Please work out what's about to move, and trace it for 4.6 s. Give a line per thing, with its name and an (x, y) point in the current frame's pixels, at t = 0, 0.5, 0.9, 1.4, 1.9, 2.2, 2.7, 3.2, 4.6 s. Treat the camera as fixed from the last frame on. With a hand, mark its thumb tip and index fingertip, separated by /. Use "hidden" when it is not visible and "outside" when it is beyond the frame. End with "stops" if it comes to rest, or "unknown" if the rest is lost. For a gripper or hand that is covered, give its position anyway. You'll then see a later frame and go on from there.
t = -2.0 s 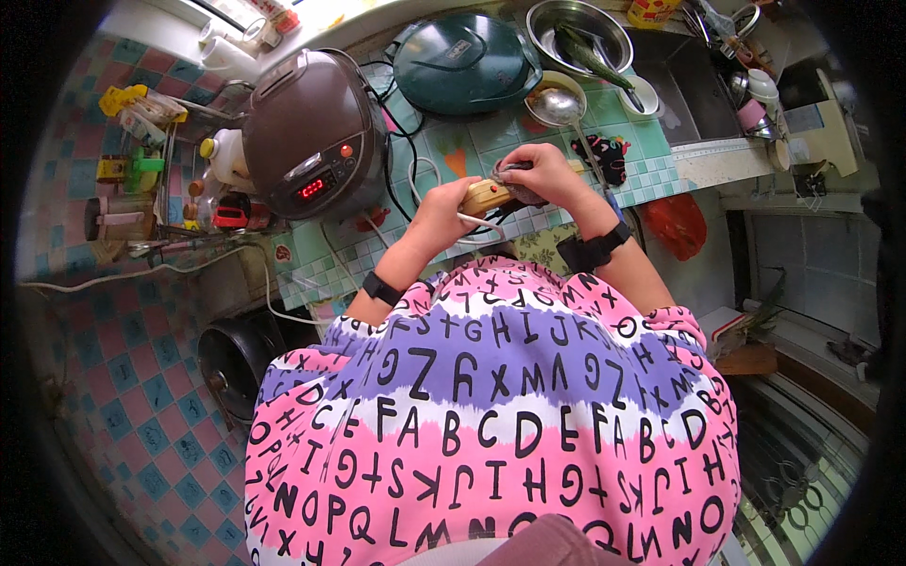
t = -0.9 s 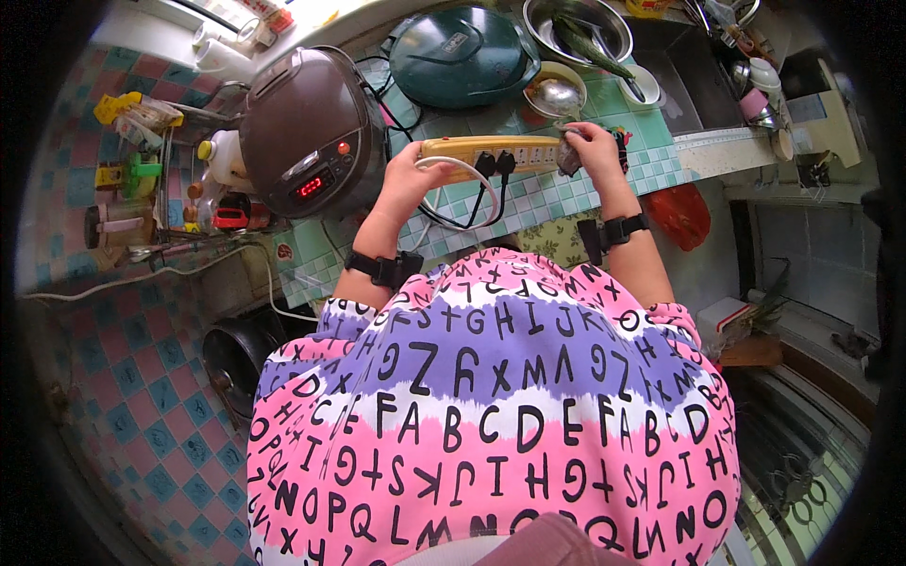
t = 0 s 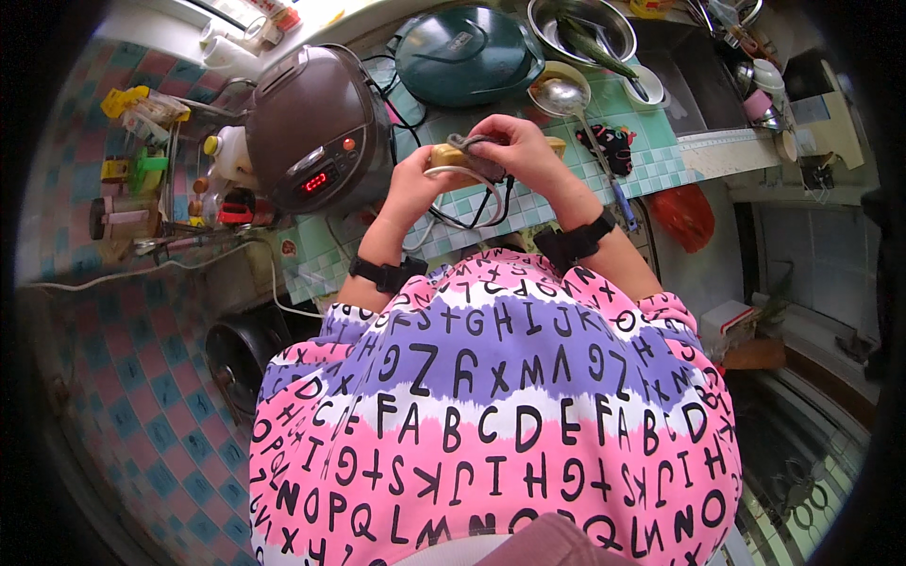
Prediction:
yellow power strip: (495, 157) (507, 170) (505, 171) (502, 174) (501, 171) (488, 185) (491, 196) (488, 192) (467, 173)
small gray cleaning cloth: (481, 157) (489, 179) (507, 185) (507, 189) (517, 173) (483, 168) (490, 176) (489, 176) (476, 169)
left hand: (461, 172)/(449, 154) (477, 198)/(465, 167) (479, 198)/(468, 166) (480, 200)/(470, 166) (474, 195)/(469, 154) (456, 199)/(452, 135) (459, 204)/(451, 135) (461, 205)/(445, 129) (463, 184)/(435, 118)
right hand: (476, 150)/(473, 142) (480, 176)/(479, 165) (491, 169)/(492, 161) (491, 167)/(494, 161) (497, 163)/(496, 155) (466, 162)/(462, 154) (467, 174)/(464, 164) (470, 173)/(467, 163) (461, 167)/(466, 158)

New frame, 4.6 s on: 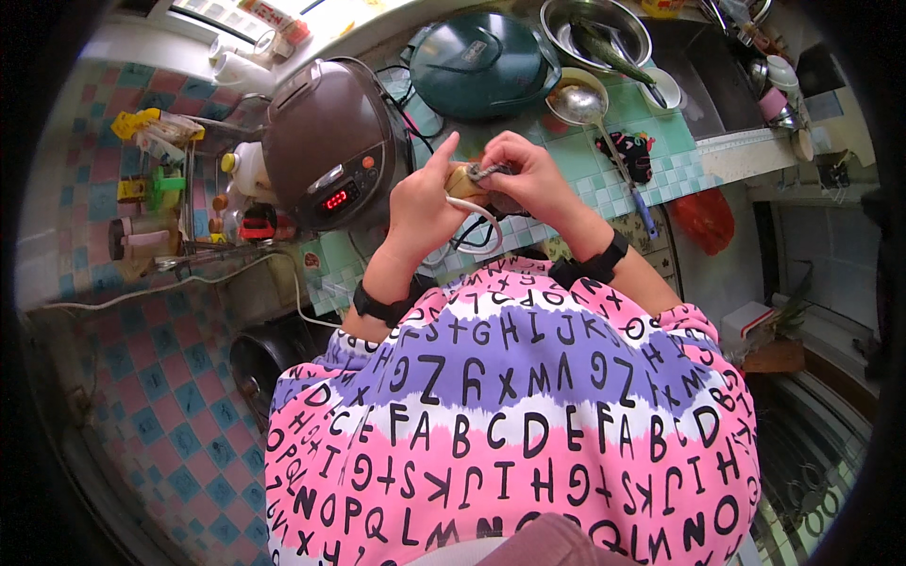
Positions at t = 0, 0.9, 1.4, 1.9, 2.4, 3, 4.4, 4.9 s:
yellow power strip: (488, 190) (484, 180) (477, 178) (475, 176) (480, 168) (489, 178) stops
small gray cleaning cloth: (497, 185) (490, 186) (498, 176) (513, 170) (505, 158) (499, 167) (492, 158) hidden
left hand: (484, 201)/(454, 134) (457, 197)/(429, 142) (441, 191)/(414, 146) (435, 171)/(416, 153) (443, 154)/(428, 141) (464, 203)/(454, 151) (475, 196)/(450, 158) (480, 193)/(452, 155)
right hand: (482, 184)/(486, 174) (486, 182)/(487, 173) (500, 173)/(500, 166) (505, 155)/(501, 147) (496, 138)/(495, 129) (480, 183)/(480, 171) (490, 166)/(491, 157) (490, 181)/(496, 170)

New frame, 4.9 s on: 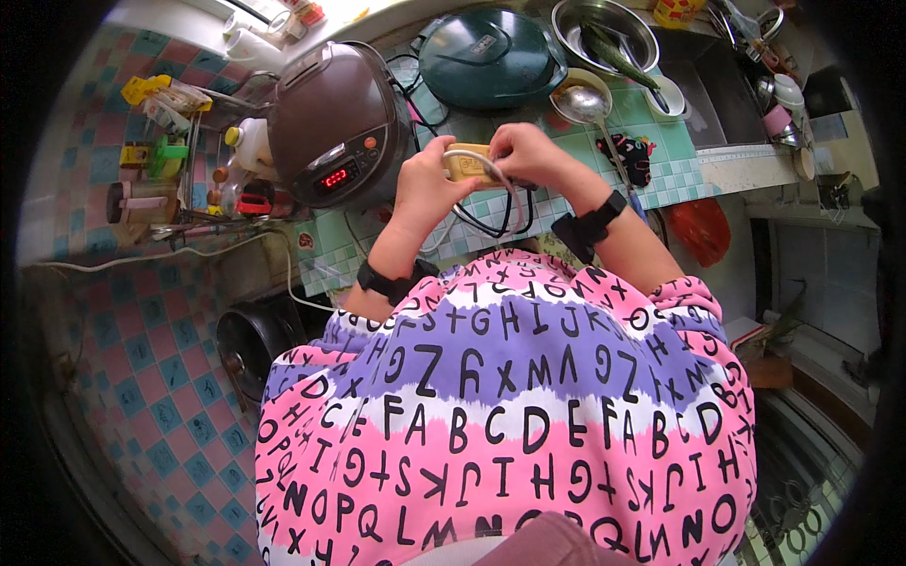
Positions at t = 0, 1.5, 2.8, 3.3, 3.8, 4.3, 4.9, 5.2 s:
yellow power strip: (493, 163) (492, 168) (504, 167) (508, 165) (512, 163) (510, 168) stops
small gray cleaning cloth: hidden hidden (480, 178) (535, 182) (507, 176) (520, 178) (538, 181) (517, 163)
right hand: (489, 171)/(496, 161) (483, 171)/(481, 164) (481, 176)/(479, 169) (523, 179)/(522, 171) (514, 186)/(510, 181) (516, 193)/(513, 191) (524, 163)/(524, 156) (515, 155)/(513, 148)

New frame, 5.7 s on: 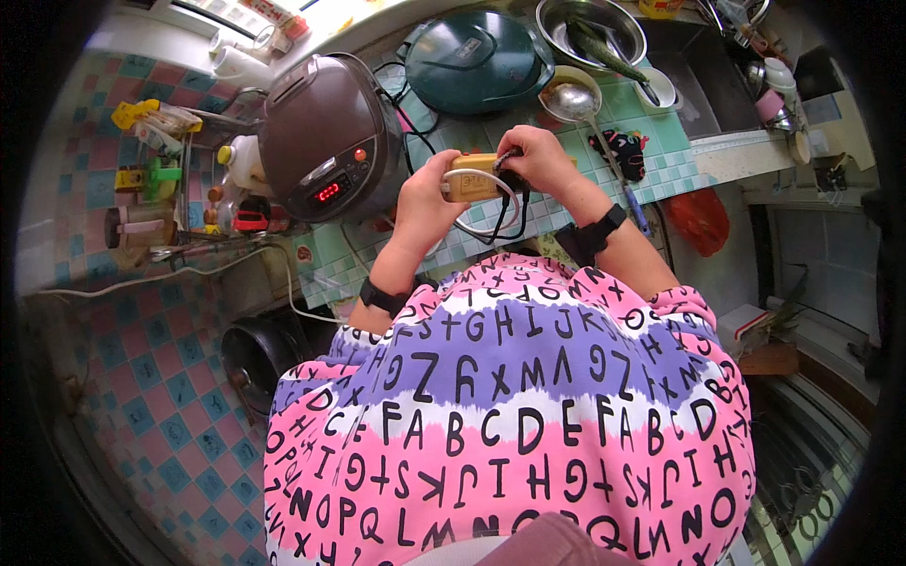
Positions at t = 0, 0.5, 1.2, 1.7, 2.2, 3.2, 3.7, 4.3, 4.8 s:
yellow power strip: (501, 175) (500, 177) (493, 178) (518, 177) (524, 177) (531, 169) (528, 167) (530, 157) (530, 159)
small gray cleaning cloth: (508, 160) (534, 163) (538, 159) (571, 165) (540, 166) (522, 163) (523, 162) (547, 163) (558, 161)
left hand: (467, 201)/(457, 155) (463, 204)/(450, 160) (459, 207)/(443, 168) (463, 199)/(452, 168) (493, 211)/(498, 183) (500, 192)/(503, 186) stops
right hand: (504, 165)/(505, 154) (524, 154)/(528, 144) (531, 150)/(534, 143) (568, 160)/(569, 152) (539, 162)/(537, 148) (524, 163)/(523, 158) (522, 167)/(526, 156) (532, 154)/(539, 144) (539, 147)/(542, 144)

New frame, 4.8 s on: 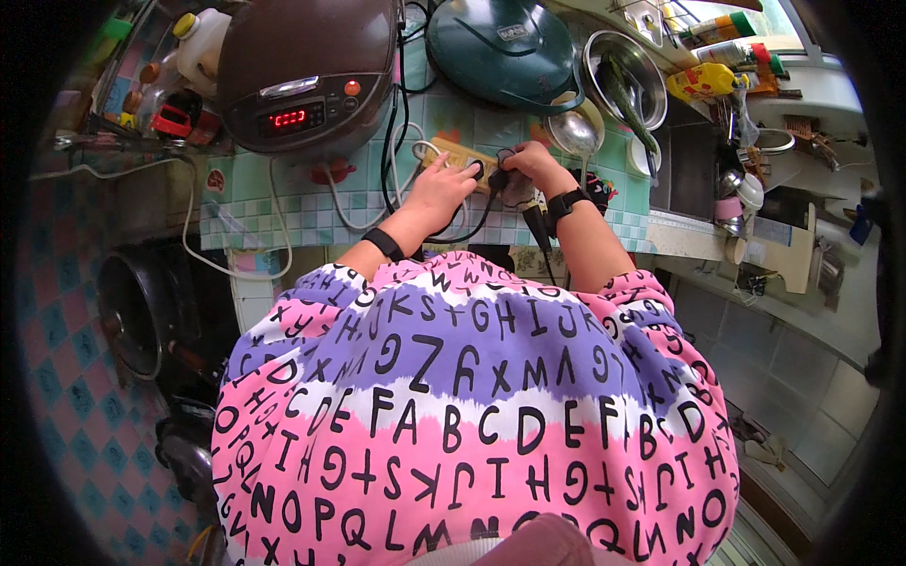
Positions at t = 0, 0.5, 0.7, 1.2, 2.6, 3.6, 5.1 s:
small gray cleaning cloth: (514, 184) (513, 185) (510, 180) (507, 186) (513, 216) (514, 227) (498, 197)
left hand: (454, 193)/(465, 187) (459, 191)/(466, 187) (458, 191)/(467, 186) (456, 192)/(466, 186) (455, 197)/(488, 179) (456, 204)/(489, 184) (471, 200)/(493, 182)
right hand: (502, 164)/(504, 162) (498, 165)/(497, 154) (500, 162)/(495, 153) (499, 163)/(495, 153) (524, 208)/(522, 196) (516, 223)/(511, 212) (502, 208)/(498, 196)

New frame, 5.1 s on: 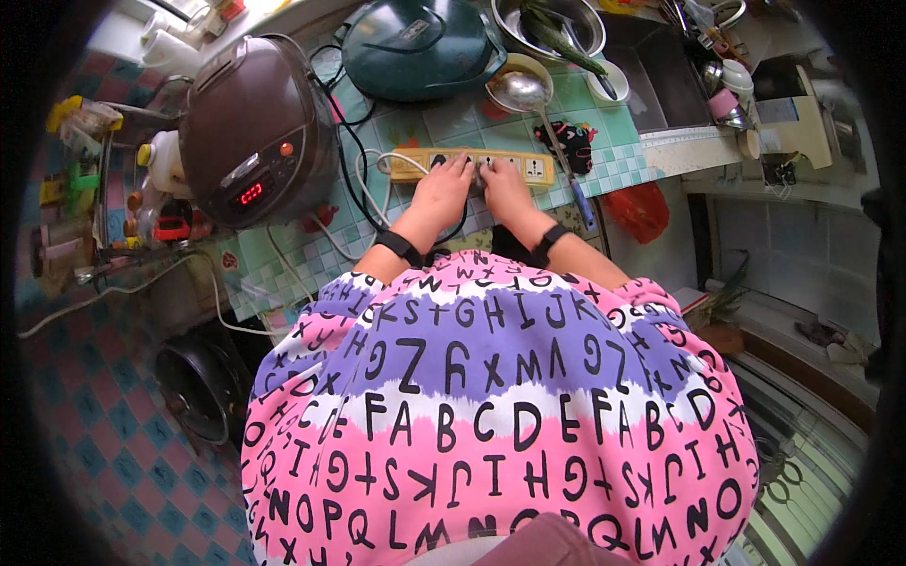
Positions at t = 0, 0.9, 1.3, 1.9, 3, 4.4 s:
small gray cleaning cloth: (483, 175) (502, 178) (506, 191) (518, 165) (532, 180) (531, 223)
right hand: (490, 185)/(482, 174) (510, 187)/(502, 170) (518, 199)/(509, 183) (526, 175)/(526, 159) (543, 188)/(538, 173) (541, 213)/(545, 205)

